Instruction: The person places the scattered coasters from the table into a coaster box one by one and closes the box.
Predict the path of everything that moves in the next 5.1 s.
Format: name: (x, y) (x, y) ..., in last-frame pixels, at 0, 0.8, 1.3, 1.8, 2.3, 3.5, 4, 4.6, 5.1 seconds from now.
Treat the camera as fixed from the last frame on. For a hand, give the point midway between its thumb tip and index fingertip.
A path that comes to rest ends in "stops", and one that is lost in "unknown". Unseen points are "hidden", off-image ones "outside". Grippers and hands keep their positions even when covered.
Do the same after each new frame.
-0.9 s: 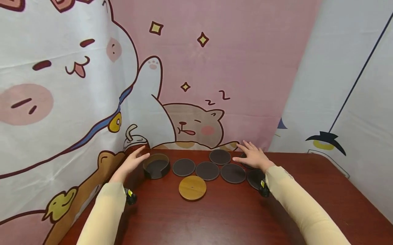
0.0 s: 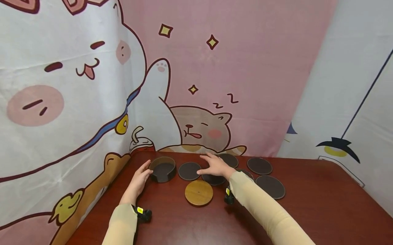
dark round coaster: (190, 171) (190, 171) (188, 171) (190, 164) (193, 157) (173, 164) (168, 167) (164, 170) (166, 173)
right hand: (204, 164) (192, 173) (191, 172) (194, 165) (196, 158) (177, 165) (172, 169) (168, 170) (181, 166)

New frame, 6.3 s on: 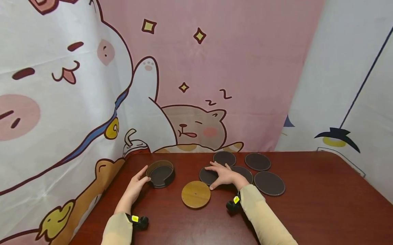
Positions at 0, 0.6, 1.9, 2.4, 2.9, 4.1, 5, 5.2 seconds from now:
dark round coaster: (210, 176) (210, 176) (214, 165) (215, 166) (208, 162) (173, 167) (163, 171) (160, 172)
right hand: (211, 178) (213, 178) (216, 167) (217, 167) (210, 163) (176, 168) (166, 173) (164, 174)

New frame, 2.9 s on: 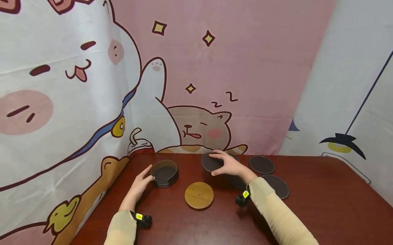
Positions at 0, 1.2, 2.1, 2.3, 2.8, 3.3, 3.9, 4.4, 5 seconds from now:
dark round coaster: (212, 163) (178, 167) (168, 171) (164, 172) (164, 175) stops
right hand: (215, 164) (180, 168) (170, 172) (168, 173) (175, 170) (216, 169) (242, 179) stops

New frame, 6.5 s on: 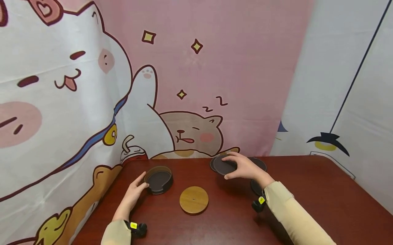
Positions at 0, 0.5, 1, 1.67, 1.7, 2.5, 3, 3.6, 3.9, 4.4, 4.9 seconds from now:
dark round coaster: (225, 164) (201, 161) (179, 163) (164, 174) (164, 174) (156, 178) stops
right hand: (228, 169) (204, 164) (184, 166) (170, 176) (169, 176) (163, 178) (180, 168) (215, 161) (222, 163) stops

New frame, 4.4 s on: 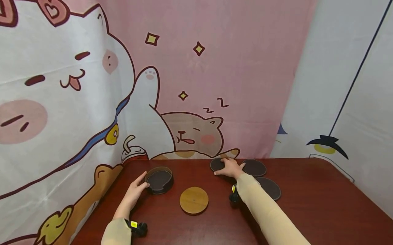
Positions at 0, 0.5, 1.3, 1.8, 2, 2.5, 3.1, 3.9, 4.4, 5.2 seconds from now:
dark round coaster: (219, 165) (219, 166) (219, 154) (218, 150) (218, 150) (208, 155) (187, 163) (170, 172) (165, 174) (159, 177)
right hand: (222, 167) (222, 167) (223, 156) (222, 153) (221, 153) (212, 159) (190, 165) (174, 174) (169, 177) (170, 175)

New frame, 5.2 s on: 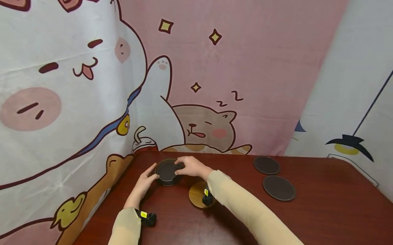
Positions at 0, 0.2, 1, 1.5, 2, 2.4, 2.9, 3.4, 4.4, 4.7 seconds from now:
dark round coaster: (279, 188) (279, 188) (279, 188) (279, 188) (279, 188) (283, 186) (284, 185) (284, 179) (270, 171) (260, 168)
right hand: (179, 169) (188, 168) (262, 173) (281, 181) (279, 186) (280, 188) (280, 187) (280, 182) (265, 172) (257, 170)

